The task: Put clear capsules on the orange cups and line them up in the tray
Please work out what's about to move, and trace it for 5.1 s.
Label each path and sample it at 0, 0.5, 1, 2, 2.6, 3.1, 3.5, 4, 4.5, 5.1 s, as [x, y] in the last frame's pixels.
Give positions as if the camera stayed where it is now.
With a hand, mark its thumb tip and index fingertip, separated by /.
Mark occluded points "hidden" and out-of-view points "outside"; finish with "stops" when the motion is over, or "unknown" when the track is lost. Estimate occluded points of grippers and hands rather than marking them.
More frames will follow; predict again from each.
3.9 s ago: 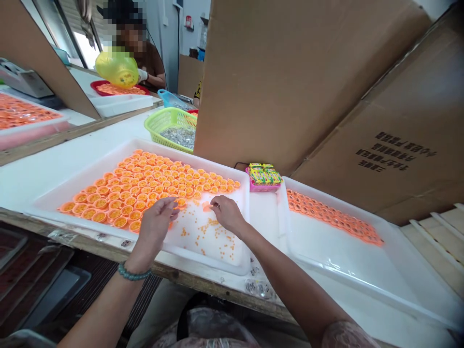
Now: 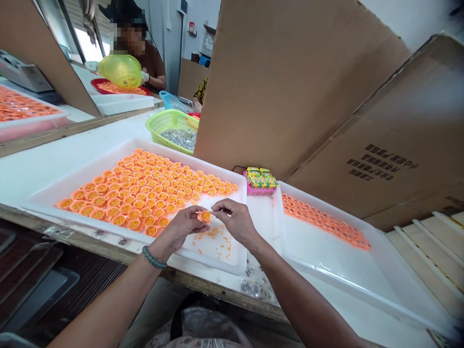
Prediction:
orange cup: [205, 217] [205, 218] [207, 221] [218, 223] [220, 228] [219, 227] [221, 229] [216, 223] [217, 226] [221, 231]
clear capsule: hidden hidden hidden hidden [257, 237] [226, 227] [225, 225] [218, 223] [218, 225] [221, 230]
left hand: [211, 222]/[208, 213] [212, 224]/[211, 214] [208, 217]/[209, 214] [220, 219]/[214, 218] [222, 224]/[219, 219] [222, 224]/[222, 220] [222, 224]/[222, 219] [221, 227]/[218, 215] [220, 226]/[218, 219] [228, 238]/[223, 220]
right hand: [214, 212]/[211, 211] [210, 212]/[207, 214] [220, 220]/[217, 223] [243, 256]/[239, 252] [254, 239]/[250, 234] [226, 224]/[225, 224] [223, 222]/[223, 223] [224, 221]/[221, 219] [224, 223]/[221, 219] [222, 231]/[222, 230]

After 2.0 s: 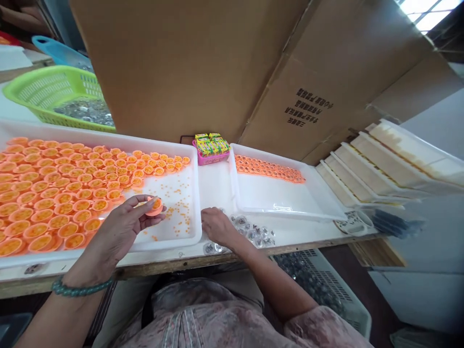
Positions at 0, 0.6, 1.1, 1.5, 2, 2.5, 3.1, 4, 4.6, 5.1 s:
orange cup: [154, 206] [159, 210] [152, 210] [156, 211] [148, 207] [150, 209] [156, 213] [246, 189] stops
orange cup: hidden hidden hidden hidden hidden hidden hidden [129, 201] [135, 195] [143, 207]
clear capsule: hidden [202, 205] [162, 207] [162, 206] [151, 206] [153, 208] [158, 212] [246, 188] stops
left hand: [157, 201]/[153, 201] [162, 205]/[163, 200] [158, 206]/[166, 200] [160, 206]/[167, 199] [158, 209]/[160, 196] [157, 208]/[158, 201] [170, 217]/[166, 200] [126, 198]/[129, 194] [140, 197]/[139, 192] [151, 209]/[152, 200]
right hand: [203, 225]/[199, 223] [203, 208]/[199, 204] [166, 204]/[166, 203] [164, 202]/[166, 203] [162, 201]/[162, 200] [164, 203]/[163, 199] [164, 212]/[166, 211] [244, 184]/[250, 186] [177, 195]/[176, 188] [151, 204]/[147, 202]

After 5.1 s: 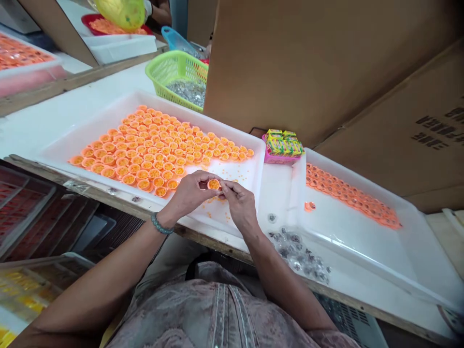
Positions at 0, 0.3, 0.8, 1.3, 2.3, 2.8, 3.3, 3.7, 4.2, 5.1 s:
clear capsule: hidden hidden hidden hidden hidden hidden [269, 215] [270, 220] [273, 205] [225, 185]
left hand: [220, 189]/[221, 180] [224, 192]/[222, 183] [224, 195]/[219, 187] [222, 199]/[219, 192] [223, 193]/[218, 183] [226, 196]/[225, 187] [225, 188]/[220, 186] [223, 187]/[219, 185] [221, 179]/[221, 180] [221, 195]/[222, 178]
right hand: [222, 184]/[217, 181] [227, 182]/[221, 181] [224, 184]/[221, 182] [223, 189]/[217, 188] [230, 184]/[225, 181] [229, 186]/[223, 177] [270, 218]/[268, 213] [272, 223]/[267, 216] [273, 205]/[265, 202] [228, 189]/[229, 180]

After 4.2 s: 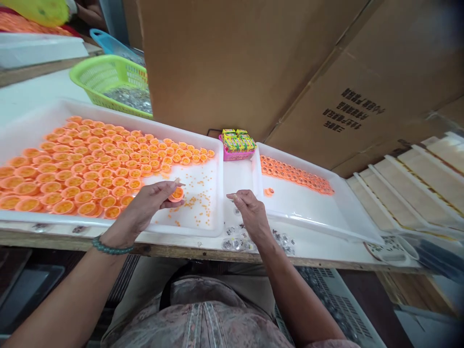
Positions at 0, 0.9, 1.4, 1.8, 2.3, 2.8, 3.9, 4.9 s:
orange cup: [176, 194] [175, 192] [178, 192] [181, 194] [176, 197] [179, 198] [267, 192] [279, 184]
clear capsule: [233, 198] [186, 189] [184, 189] [182, 192] [177, 196] [180, 197] [268, 191] [280, 183]
left hand: [178, 184]/[181, 186] [180, 200]/[180, 183] [175, 186]/[182, 180] [179, 187]/[188, 185] [182, 200]/[181, 179] [188, 202]/[183, 179] [187, 198]/[184, 191] [186, 197]/[188, 192]
right hand: [233, 198]/[227, 197] [186, 193]/[186, 183] [181, 189]/[184, 185] [182, 194]/[178, 190] [178, 195]/[180, 189] [181, 198]/[180, 197] [267, 195]/[271, 186] [166, 171]/[163, 171]

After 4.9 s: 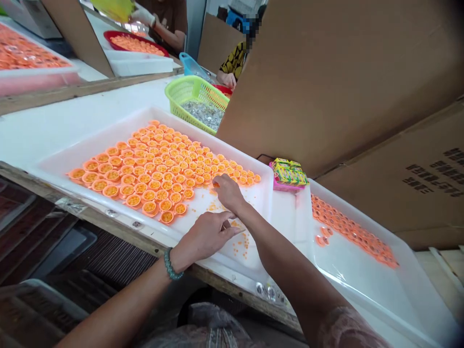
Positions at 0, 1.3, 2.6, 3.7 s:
orange cup: [216, 184] [233, 223] [237, 226] [238, 227]
left hand: [242, 228]/[240, 220] [238, 221]/[238, 212] [245, 221]/[239, 217] [249, 218]/[243, 220]
right hand: [216, 187]/[213, 185] [288, 247]/[281, 234] [304, 252]/[296, 242] [276, 269]/[261, 255]

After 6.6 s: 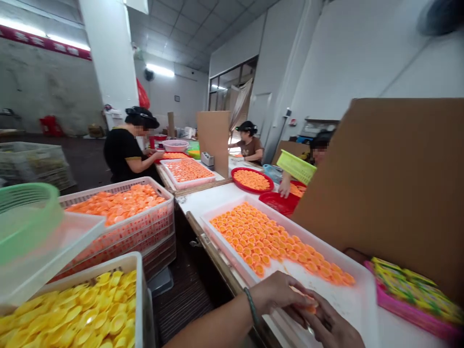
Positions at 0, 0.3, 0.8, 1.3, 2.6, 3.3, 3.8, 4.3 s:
orange cup: [307, 305] [309, 295] [312, 292] [312, 290] [317, 294] [321, 302] outside outside
clear capsule: hidden hidden [352, 308] [344, 297] [321, 295] [322, 301] hidden hidden
left hand: [321, 308]/[311, 299] [324, 295]/[317, 291] [315, 283]/[312, 287] [315, 283]/[313, 284] [324, 298]/[324, 295] [329, 314]/[316, 287] [339, 315]/[326, 303] [307, 278]/[302, 279]
right hand: [306, 307]/[302, 292] [336, 322]/[329, 308] [354, 306]/[358, 301] [347, 299]/[345, 290] [320, 291]/[322, 297] [326, 302]/[324, 304] unknown

